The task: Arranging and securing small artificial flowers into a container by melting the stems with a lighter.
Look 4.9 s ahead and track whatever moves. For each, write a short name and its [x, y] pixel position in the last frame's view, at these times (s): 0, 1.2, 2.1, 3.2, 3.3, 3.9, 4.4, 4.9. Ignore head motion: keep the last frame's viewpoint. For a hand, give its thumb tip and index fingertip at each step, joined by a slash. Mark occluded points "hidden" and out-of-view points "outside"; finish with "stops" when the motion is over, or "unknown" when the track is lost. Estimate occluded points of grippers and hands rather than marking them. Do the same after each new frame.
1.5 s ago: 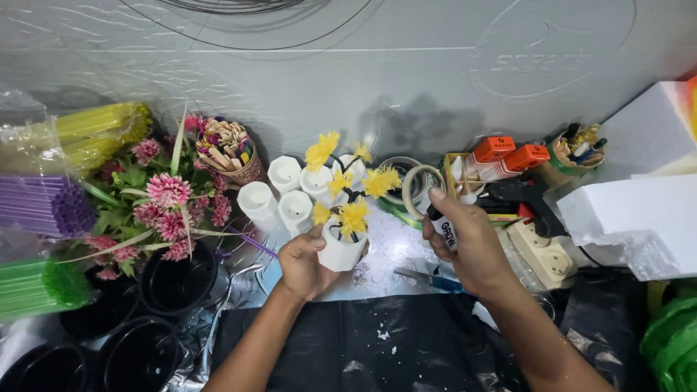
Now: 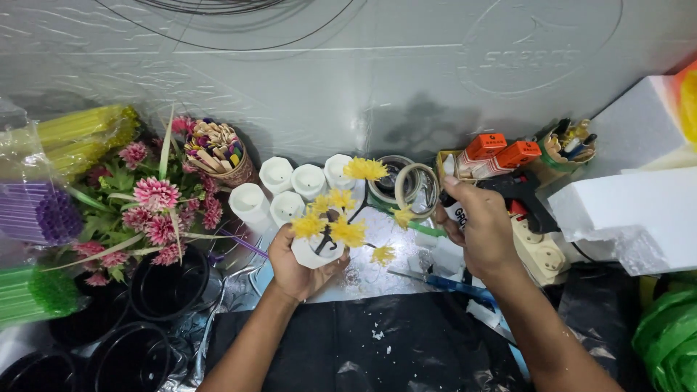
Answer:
white pot with yellow artificial flowers: [320, 238] [314, 240] [312, 239] [310, 235] [310, 234] [310, 226] [324, 232] [337, 238]
white GROW lighter: [458, 215] [436, 222] [446, 212] [414, 223] [422, 221] [424, 218] hidden hidden
left hand: [301, 223]/[335, 219] [296, 217]/[335, 223] [295, 222]/[334, 220] [288, 220]/[330, 221] [287, 218]/[328, 221] [286, 215]/[327, 222] [301, 227]/[328, 211] [320, 239]/[341, 211]
right hand: [445, 174]/[431, 212] [428, 188]/[414, 231] [450, 165]/[423, 210] [417, 184]/[394, 223] [429, 178]/[401, 216] [433, 186]/[404, 207] [398, 225]/[392, 216] [396, 191]/[397, 177]

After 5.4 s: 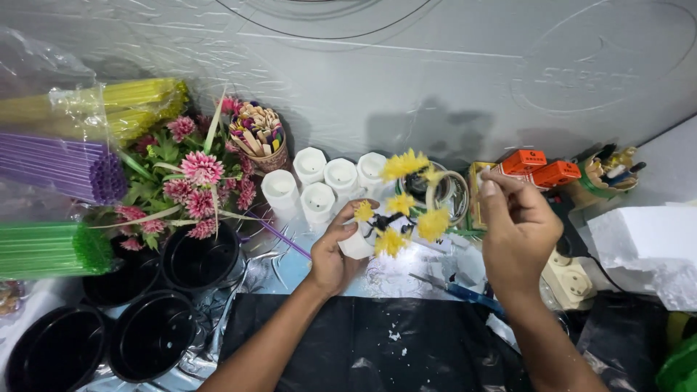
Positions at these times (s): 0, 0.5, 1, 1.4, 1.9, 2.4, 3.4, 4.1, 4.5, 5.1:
white pot with yellow artificial flowers: [370, 230] [389, 219] [404, 232] [396, 249] [395, 251] [397, 249] [395, 239] [382, 221] [387, 214] [387, 214]
left hand: [352, 230]/[373, 205] [388, 229]/[377, 198] [381, 245]/[376, 195] [341, 201]/[362, 191] [351, 214]/[366, 213] [347, 213]/[366, 216] [289, 190]/[321, 191] [332, 203]/[341, 212] [368, 226]/[369, 234] [383, 231]/[386, 224]
right hand: [489, 183]/[487, 171] [389, 254]/[402, 210] [402, 265]/[400, 232] [399, 278]/[388, 253] [405, 282]/[390, 254] [406, 272]/[399, 255] [381, 259]/[400, 229] [386, 239]/[387, 218] [424, 221]/[428, 218] [396, 223]/[391, 215]

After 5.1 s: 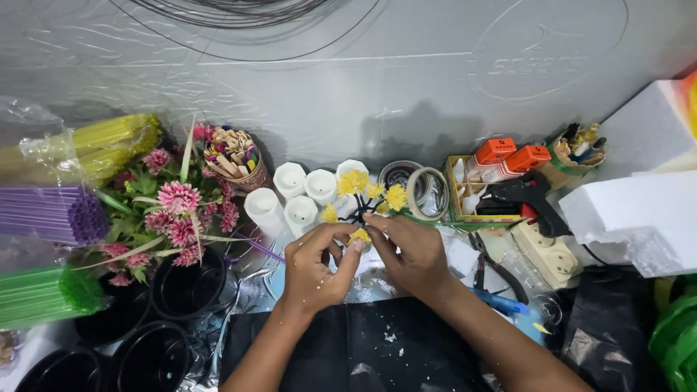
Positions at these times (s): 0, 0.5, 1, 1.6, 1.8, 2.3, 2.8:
left hand: [357, 236]/[358, 230] [358, 228]/[360, 226] [357, 227]/[359, 226] [356, 224]/[357, 228] [357, 225]/[356, 228] [340, 229]/[346, 227] [289, 215]/[315, 217]
right hand: [370, 227]/[363, 220] [367, 225]/[361, 220] [367, 223]/[358, 222] [369, 224]/[361, 222] [367, 223]/[363, 222] [368, 223]/[360, 212] [382, 240]/[389, 245]

